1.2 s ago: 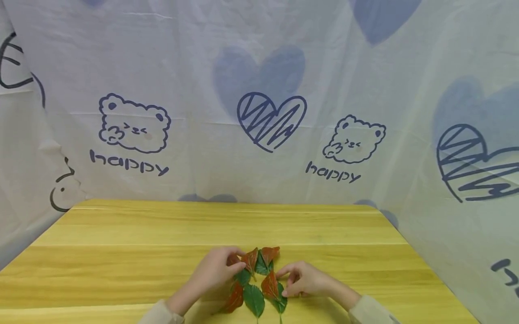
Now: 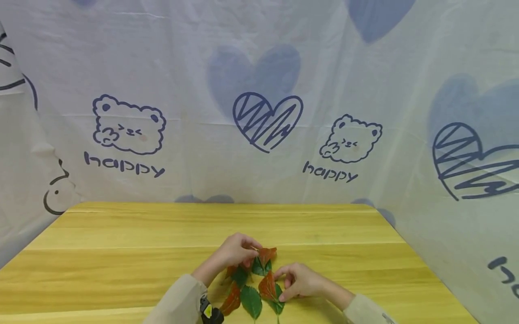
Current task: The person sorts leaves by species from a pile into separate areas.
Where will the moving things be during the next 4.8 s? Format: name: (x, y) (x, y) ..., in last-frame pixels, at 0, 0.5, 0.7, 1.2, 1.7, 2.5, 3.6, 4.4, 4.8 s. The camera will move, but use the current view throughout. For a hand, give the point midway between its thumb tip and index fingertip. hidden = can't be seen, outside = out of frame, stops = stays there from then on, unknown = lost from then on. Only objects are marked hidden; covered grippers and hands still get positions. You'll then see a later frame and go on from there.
broad red leaf: (267, 255) (267, 255) (267, 255) (267, 255) (266, 255) (269, 257) (271, 242) (257, 229) (244, 230)
left hand: (259, 246) (259, 242) (258, 240) (256, 241) (256, 240) (262, 245) (266, 232) (252, 221) (241, 220)

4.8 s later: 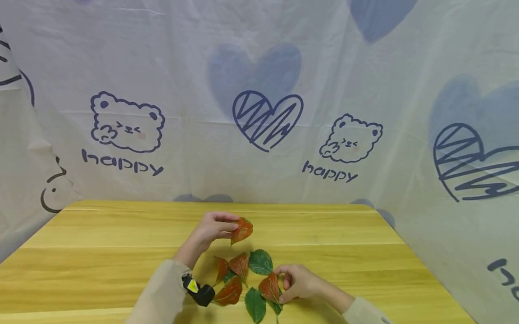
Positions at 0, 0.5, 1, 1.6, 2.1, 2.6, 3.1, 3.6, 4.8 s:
broad red leaf: (242, 229) (217, 231) (199, 237) (183, 251) stops
left hand: (240, 220) (216, 221) (197, 227) (183, 241) (180, 243) (181, 240) (184, 229) (204, 230) (236, 260)

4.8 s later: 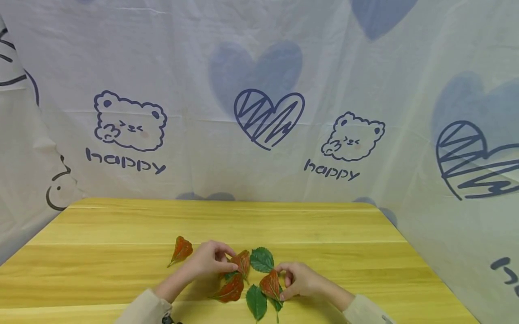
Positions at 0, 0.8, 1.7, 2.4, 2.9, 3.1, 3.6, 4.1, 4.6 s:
left hand: (238, 258) (242, 269) (240, 272) stops
right hand: (273, 277) (273, 277) (274, 278) (274, 277) (273, 277) (274, 273) (277, 249) (268, 245) (263, 247)

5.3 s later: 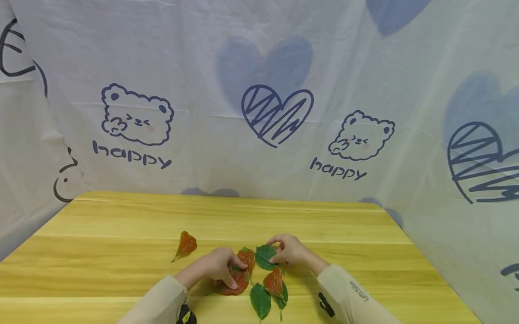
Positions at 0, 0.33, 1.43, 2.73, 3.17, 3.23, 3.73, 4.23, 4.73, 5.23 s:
green leaf: (266, 257) (267, 257) (276, 259) (292, 255) (295, 255) (295, 255) (304, 251) (310, 254) stops
right hand: (266, 247) (268, 247) (277, 248) (294, 248) (296, 248) (297, 248) (306, 245) (311, 247) (311, 248) (306, 244)

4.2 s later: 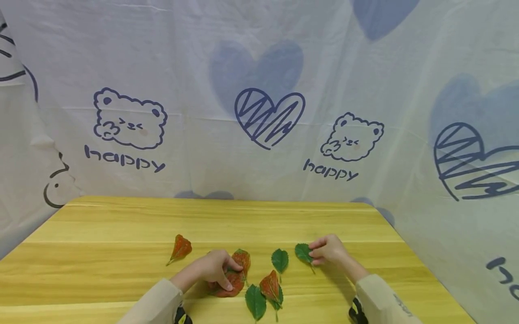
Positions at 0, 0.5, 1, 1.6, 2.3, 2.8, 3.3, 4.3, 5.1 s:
narrow red leaf: hidden hidden hidden hidden hidden hidden (218, 269) (223, 262) (225, 257)
left hand: (238, 273) (238, 273) (238, 273) (239, 273) (238, 271) (238, 265) (235, 256) (224, 248) (222, 245)
right hand: (306, 247) (305, 248) (301, 245) (285, 250) (277, 258) stops

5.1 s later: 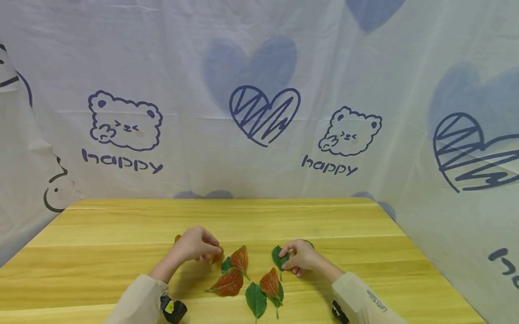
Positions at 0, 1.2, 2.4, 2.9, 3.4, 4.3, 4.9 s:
narrow red leaf: (217, 257) (202, 248) stops
green leaf: (278, 257) (278, 257) (278, 257) (278, 257) (278, 257) (280, 257) (293, 248)
left hand: (221, 244) (202, 242) (214, 242) (228, 260) (235, 272) (231, 280) (231, 281)
right hand: (278, 258) (278, 257) (278, 257) (278, 257) (278, 257) (280, 253) (294, 242)

